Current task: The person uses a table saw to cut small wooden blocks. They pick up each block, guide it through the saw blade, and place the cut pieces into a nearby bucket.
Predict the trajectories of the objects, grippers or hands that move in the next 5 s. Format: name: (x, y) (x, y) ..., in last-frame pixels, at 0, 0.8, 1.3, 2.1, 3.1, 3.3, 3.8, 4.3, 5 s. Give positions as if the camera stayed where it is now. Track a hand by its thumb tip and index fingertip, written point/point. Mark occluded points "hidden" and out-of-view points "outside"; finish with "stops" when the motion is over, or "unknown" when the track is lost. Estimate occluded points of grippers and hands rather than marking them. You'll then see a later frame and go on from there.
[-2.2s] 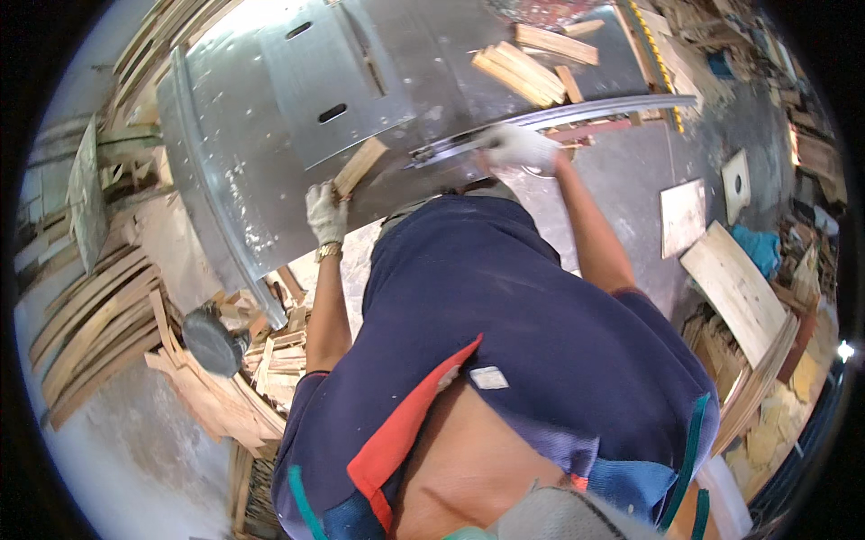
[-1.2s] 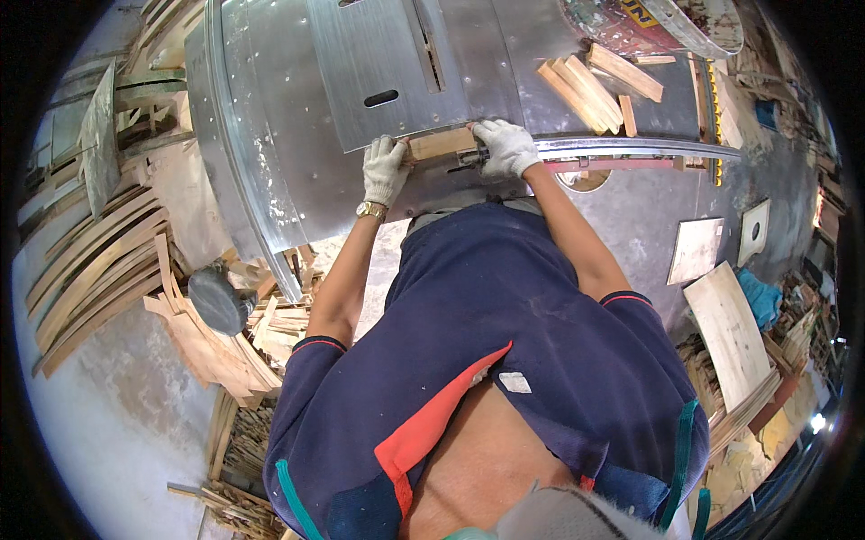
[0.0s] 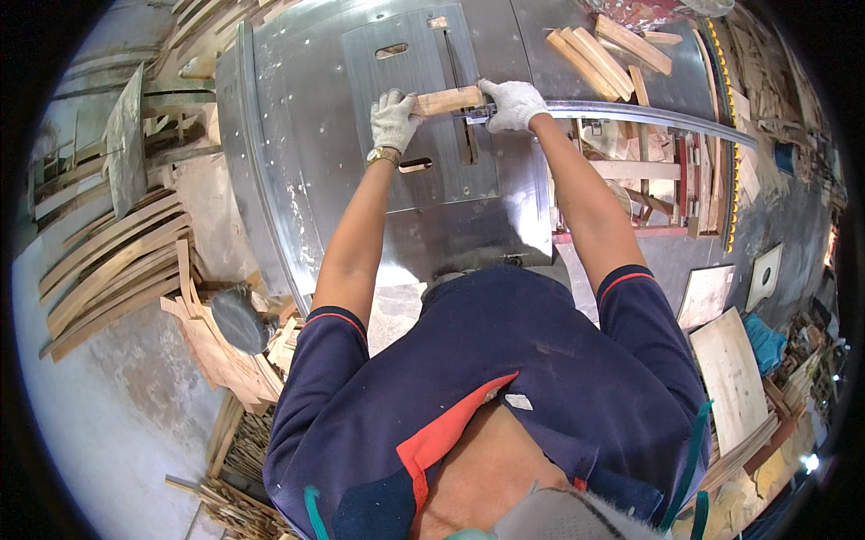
pale wooden block: (447, 101) (451, 126) (463, 201) (473, 201) (460, 134) (458, 115) (451, 94) (449, 82) (456, 164)
long metal sliding saw fence: (619, 112) (624, 138) (635, 219) (626, 224) (620, 150) (619, 131) (614, 104) (615, 92) (627, 174)
left hand: (421, 118)/(414, 96) (424, 145)/(418, 123) (438, 216)/(432, 195) (445, 212)/(443, 197) (436, 148)/(431, 128) (434, 131)/(428, 109) (428, 111)/(423, 91) (425, 99)/(420, 79) (443, 177)/(438, 160)
right hand: (497, 123)/(482, 88) (498, 150)/(485, 112) (496, 193)/(495, 178) (510, 228)/(500, 186) (500, 162)/(489, 123) (497, 143)/(487, 105) (492, 116)/(482, 84) (489, 105)/(479, 73) (504, 186)/(494, 147)

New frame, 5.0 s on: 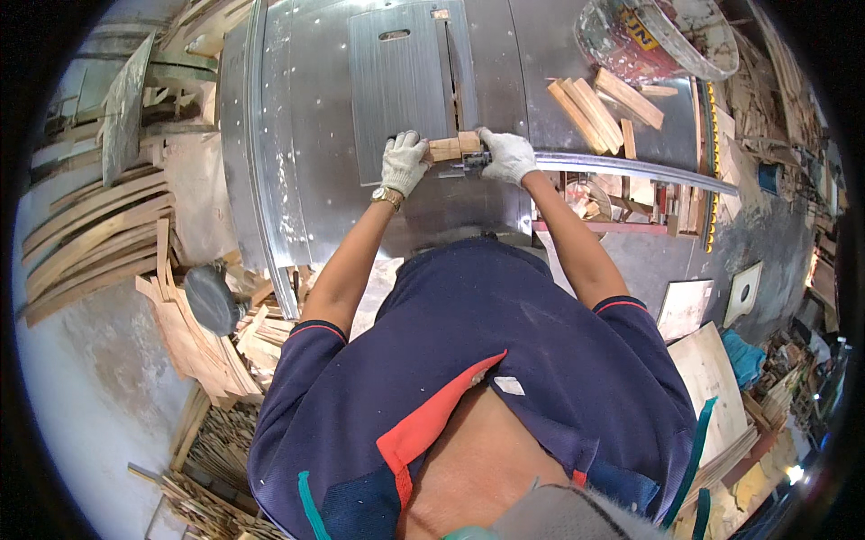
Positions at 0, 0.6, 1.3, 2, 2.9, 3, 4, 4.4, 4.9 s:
pale wooden block: (443, 150) (443, 189) (465, 188) (462, 166) (456, 89) (456, 87) (438, 92) (442, 156) (443, 198)
long metal sliding saw fence: (608, 165) (595, 225) (607, 218) (602, 187) (600, 107) (600, 105) (599, 96) (603, 164) (609, 220)
small pale cut wood piece: (469, 142) (551, 111) hidden hidden hidden hidden hidden hidden hidden
small pale cut wood piece: hidden hidden hidden hidden hidden hidden (466, 77) (471, 141) (477, 183)
left hand: (429, 161)/(426, 144) (423, 202)/(421, 174) (442, 197)/(447, 180) (437, 178)/(441, 157) (436, 101)/(434, 86) (436, 99)/(434, 85) (430, 107)/(423, 88) (439, 172)/(426, 156) (439, 212)/(429, 195)
right hand: (488, 172)/(482, 136) (577, 124)/(571, 114) (492, 220)/(485, 175) (492, 196)/(482, 156) (487, 113)/(479, 81) (487, 111)/(479, 79) (486, 102)/(477, 71) (490, 173)/(482, 134) (481, 182)/(481, 172)

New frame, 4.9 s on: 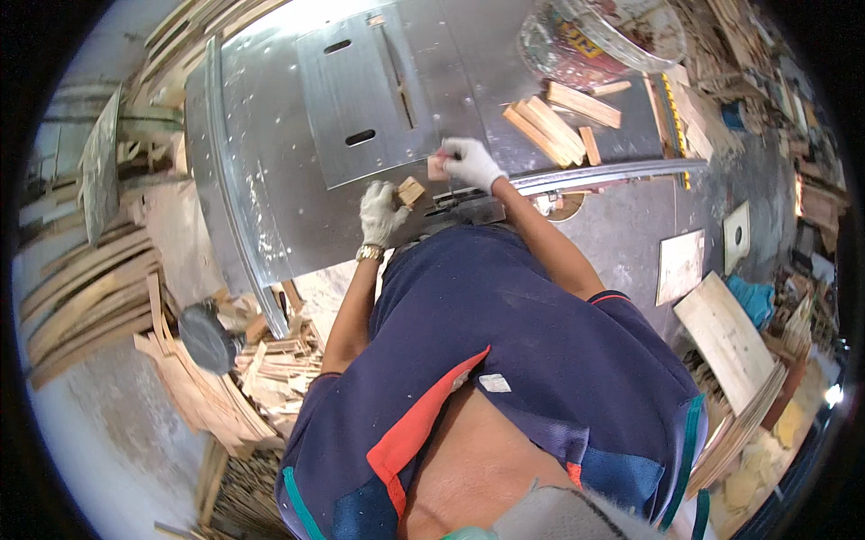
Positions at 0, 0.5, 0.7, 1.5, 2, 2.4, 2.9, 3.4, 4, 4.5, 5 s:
pale wooden block: (409, 190) (464, 156) (500, 198) hidden hidden hidden hidden hidden hidden hidden hidden
reddish-brown wooden block: (589, 146) (589, 146) (589, 146) (587, 129) (399, 184) (417, 183) (428, 186) (420, 154) (403, 99) (395, 80) (391, 66)
long metal sliding saw fence: (574, 177) (574, 177) (574, 177) (574, 177) (574, 177) (573, 175) (572, 179) (564, 147) (550, 91) (541, 73) (537, 60)
left hand: (409, 205)/(395, 190) (458, 179)/(445, 151) (476, 206)/(479, 168) (390, 212)/(378, 188) (398, 207)/(385, 179) (405, 195)/(398, 179) (410, 200)/(408, 183) (404, 171)/(400, 156) (391, 120)/(384, 108) (386, 101)/(378, 92) (381, 88)/(374, 78)
right hand: (441, 164)/(440, 156) (493, 132)/(492, 115) (507, 189)/(501, 183) (577, 137)/(588, 124) (438, 164)/(432, 147) (479, 196)/(465, 163) (464, 204)/(446, 172) (460, 177)/(439, 143) (442, 120)/(422, 90) (435, 101)/(416, 72) (431, 86)/(414, 60)

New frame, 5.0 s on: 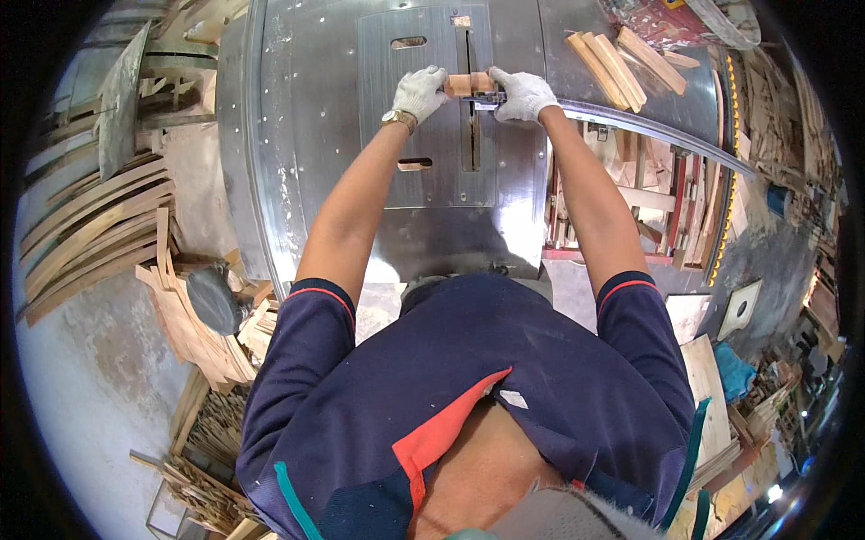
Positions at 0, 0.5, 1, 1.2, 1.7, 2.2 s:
reddish-brown wooden block: (468, 84) (461, 123) (461, 208) (455, 212) (484, 205) (483, 214)
long metal sliding saw fence: (623, 120) (622, 156) (626, 239) (614, 251) stops
small reddish cut wood piece: hidden (481, 121) (482, 210) (509, 185) hidden hidden
left hand: (447, 95)/(441, 80) (446, 135)/(442, 121) (446, 218)/(447, 202) (447, 221)/(442, 204) (468, 210)/(469, 196) (465, 220)/(472, 198)
right hand: (504, 114)/(492, 74) (500, 154)/(491, 114) (490, 207)/(489, 197) (525, 191)/(521, 179) (523, 211)/(525, 184) (495, 242)/(494, 204)

